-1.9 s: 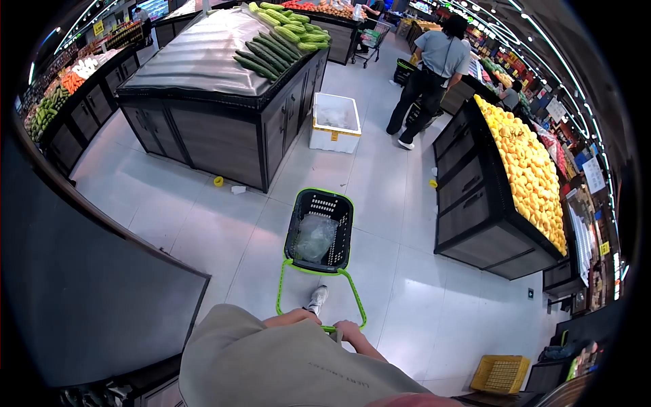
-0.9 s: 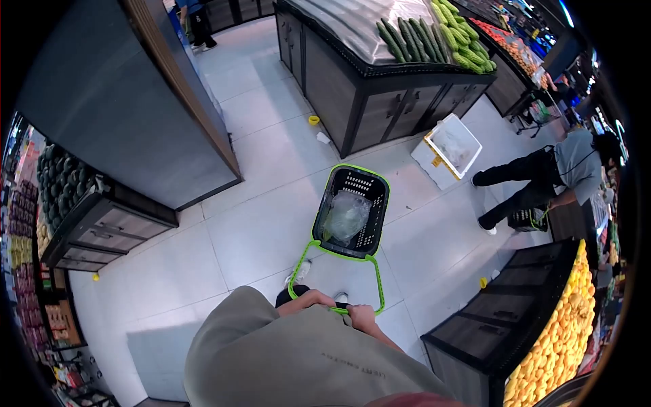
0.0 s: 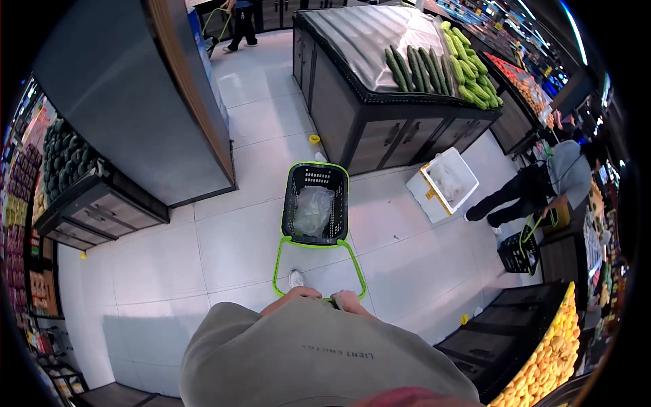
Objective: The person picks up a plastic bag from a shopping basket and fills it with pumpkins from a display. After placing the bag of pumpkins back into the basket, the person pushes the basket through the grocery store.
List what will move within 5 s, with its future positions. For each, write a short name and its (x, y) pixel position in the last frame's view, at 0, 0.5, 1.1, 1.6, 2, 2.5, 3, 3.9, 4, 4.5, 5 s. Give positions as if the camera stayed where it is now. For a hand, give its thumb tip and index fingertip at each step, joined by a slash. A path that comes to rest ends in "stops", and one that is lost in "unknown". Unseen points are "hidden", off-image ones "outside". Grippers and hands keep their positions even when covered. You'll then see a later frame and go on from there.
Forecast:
black shopping basket with green handle: (315, 205) (327, 197) (317, 205) (295, 204) (301, 191) (325, 172) (334, 156) (399, 192) (406, 197) (435, 208) (457, 210)
empty clear plastic bag: (314, 209) (327, 200) (316, 209) (294, 208) (299, 193) (322, 174) (330, 158) (394, 192) (401, 197) (431, 208) (454, 209)
left hand: (314, 303)/(319, 299) (306, 274)/(298, 278) (255, 239)/(247, 242) (235, 213)/(228, 214) (236, 191)/(229, 191) (264, 153)/(258, 152) (292, 130)/(288, 129) (336, 172)/(332, 173) (346, 177)/(341, 177) (369, 199)/(362, 199) (404, 211)/(397, 211)
right hand: (334, 304)/(335, 303) (318, 288)/(317, 288) (246, 264)/(250, 269) (217, 232)/(222, 240) (214, 206)/(217, 214) (242, 158)/(241, 167) (271, 131)/(270, 139) (319, 182)/(321, 187) (328, 186)/(332, 192) (361, 205)/(361, 208) (394, 224)/(393, 226)

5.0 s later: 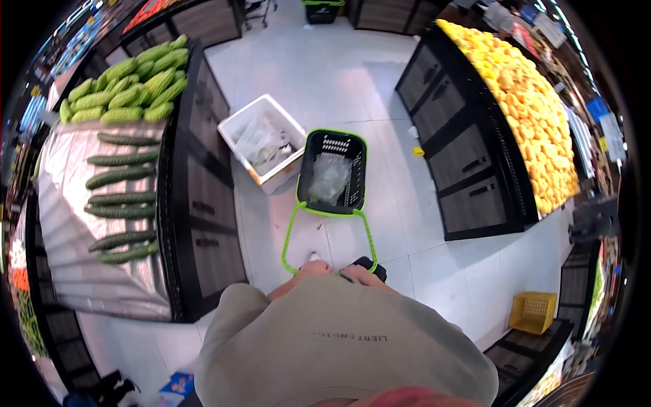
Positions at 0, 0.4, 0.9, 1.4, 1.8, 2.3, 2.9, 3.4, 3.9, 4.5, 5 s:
black shopping basket with green handle: (333, 173) (336, 167) (350, 175) (355, 166) (370, 148) (372, 125) (357, 88) (349, 66) (342, 59) (332, 56) (339, 57)
empty clear plastic bag: (330, 177) (333, 172) (346, 181) (350, 169) (368, 152) (371, 129) (356, 91) (349, 68) (342, 62) (332, 58) (339, 59)
left hand: (330, 269)/(325, 272) (348, 265)/(343, 269) (352, 268)/(344, 273) (362, 249)/(356, 252) (391, 226)/(385, 232) (399, 208)/(395, 214) (395, 150)/(394, 154) (379, 111)/(377, 118) (370, 99)/(368, 106) (369, 90)/(367, 94) (378, 94)/(377, 103)
right hand: (344, 283)/(344, 280) (364, 275)/(365, 272) (366, 276)/(368, 272) (374, 258)/(376, 256) (403, 233)/(404, 233) (414, 207)/(413, 207) (408, 149)/(409, 149) (396, 112)/(396, 112) (388, 101)/(387, 100) (382, 90)/(382, 89) (394, 95)/(394, 95)

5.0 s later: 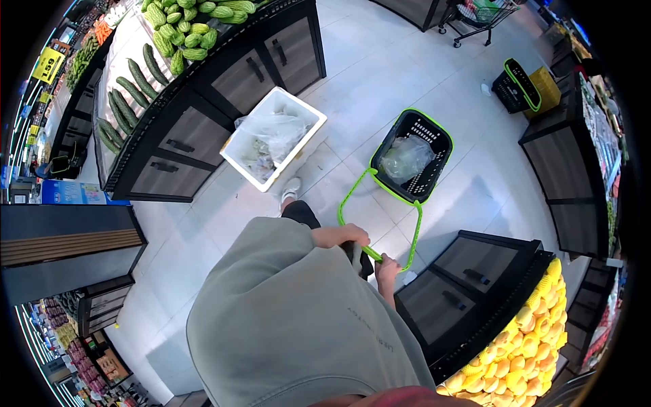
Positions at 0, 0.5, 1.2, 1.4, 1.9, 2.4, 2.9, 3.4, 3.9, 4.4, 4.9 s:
black shopping basket with green handle: (412, 157) (417, 145) (425, 128) (423, 119) (400, 93) (387, 69) (373, 50) (363, 29) (351, 32) (333, 23) (325, 15)
empty clear plastic bag: (409, 159) (412, 144) (421, 119) (422, 110) (408, 89) (397, 61) (381, 40) (374, 18) (362, 19) (340, 11) outside
left hand: (369, 241)/(361, 243) (375, 226)/(367, 228) (385, 186)/(381, 188) (400, 184)/(394, 187) (423, 160)/(418, 165) (439, 114)/(433, 119) (435, 89)/(434, 90) (429, 45)/(427, 47) (416, 47)/(414, 53) (390, 25)/(390, 31) (361, 3)/(362, 10)
right hand: (380, 261)/(381, 261) (386, 245)/(389, 245) (413, 211)/(418, 210) (429, 206)/(433, 204) (455, 164)/(455, 162) (460, 118)/(461, 118) (450, 88)/(451, 88) (437, 52)/(437, 54) (431, 44)/(431, 47) (406, 21)/(404, 23) outside/(378, 0)

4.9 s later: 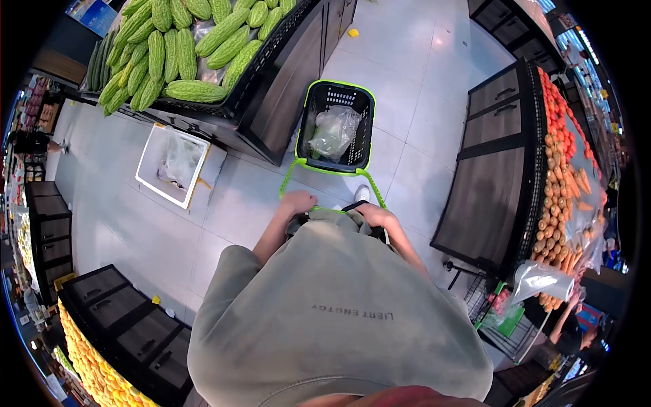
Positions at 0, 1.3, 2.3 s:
black shopping basket with green handle: (336, 127) (341, 96) (342, 124)
empty clear plastic bag: (336, 131) (340, 82) (348, 111)
left hand: (314, 198)/(306, 203) (340, 132)/(342, 132) (351, 139)/(348, 142)
right hand: (356, 222)/(353, 216) (384, 62)/(388, 59) (366, 85)/(364, 79)

